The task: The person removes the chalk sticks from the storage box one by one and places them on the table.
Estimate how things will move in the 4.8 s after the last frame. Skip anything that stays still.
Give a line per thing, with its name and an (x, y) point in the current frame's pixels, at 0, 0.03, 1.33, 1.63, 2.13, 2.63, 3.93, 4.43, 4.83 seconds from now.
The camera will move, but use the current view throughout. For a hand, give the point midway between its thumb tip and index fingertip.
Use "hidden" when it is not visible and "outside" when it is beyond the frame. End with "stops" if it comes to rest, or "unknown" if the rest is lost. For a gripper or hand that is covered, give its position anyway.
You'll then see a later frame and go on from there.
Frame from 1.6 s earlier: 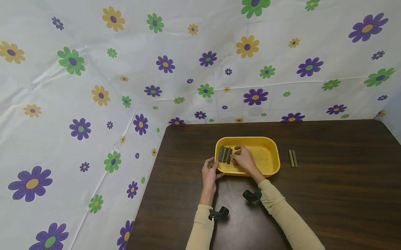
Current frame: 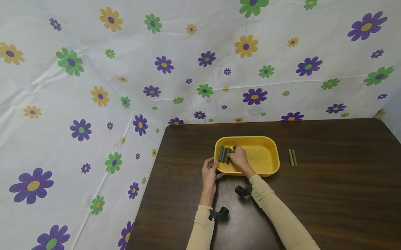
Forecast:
dark green chalk stick: (229, 156) (228, 155) (228, 155) (228, 155) (230, 155) (236, 153) (257, 145) (268, 144) (276, 145)
right hand: (231, 151) (231, 151) (228, 152) (229, 152) (230, 152) (236, 149) (258, 139) (269, 138) (278, 138)

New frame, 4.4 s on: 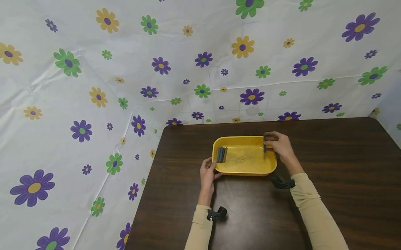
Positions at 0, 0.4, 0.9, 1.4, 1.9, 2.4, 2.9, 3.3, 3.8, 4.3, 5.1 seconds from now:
dark green chalk stick: (265, 144) (273, 145) (283, 147) (292, 151) (294, 154) stops
right hand: (266, 138) (275, 138) (284, 139) (294, 144) (297, 148) (297, 151) (300, 151) (302, 149) (302, 144) (297, 141) (281, 136)

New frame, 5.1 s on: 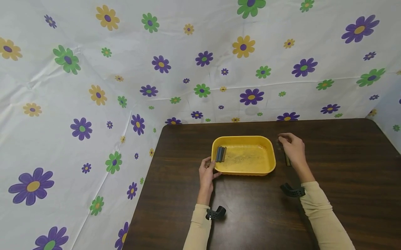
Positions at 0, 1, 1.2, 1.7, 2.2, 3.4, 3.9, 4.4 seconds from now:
right hand: (281, 136) (262, 140) (259, 140) (251, 143) (245, 145) (232, 152) (228, 152) (226, 152)

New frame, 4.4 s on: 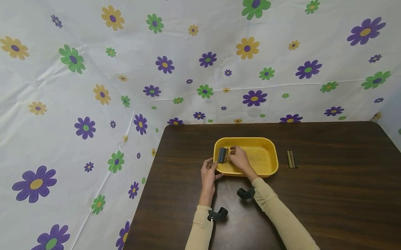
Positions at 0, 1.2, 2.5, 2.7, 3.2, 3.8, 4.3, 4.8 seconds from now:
brown chalk stick: (226, 156) (225, 156) (224, 156) (224, 156) (231, 152) (240, 147) (251, 145) (259, 143)
right hand: (229, 153) (225, 153) (223, 154) (223, 154) (230, 148) (240, 144) (252, 140) (260, 139)

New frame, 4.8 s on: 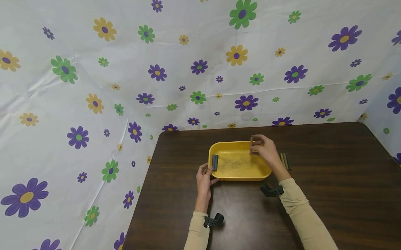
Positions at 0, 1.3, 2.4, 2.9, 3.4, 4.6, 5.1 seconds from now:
brown chalk stick: (251, 146) (281, 150) (291, 161) stops
right hand: (252, 142) (284, 145) (294, 158) (296, 156) (293, 150) (262, 145) (252, 147)

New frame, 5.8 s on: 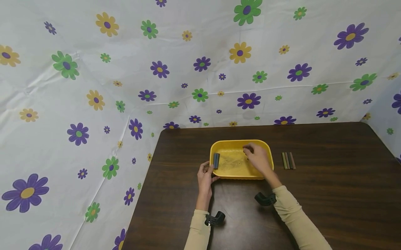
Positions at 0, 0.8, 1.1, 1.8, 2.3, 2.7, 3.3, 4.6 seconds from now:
right hand: (244, 148) (237, 147) (233, 150) (223, 155) (220, 157) (219, 156) (217, 156) (215, 158)

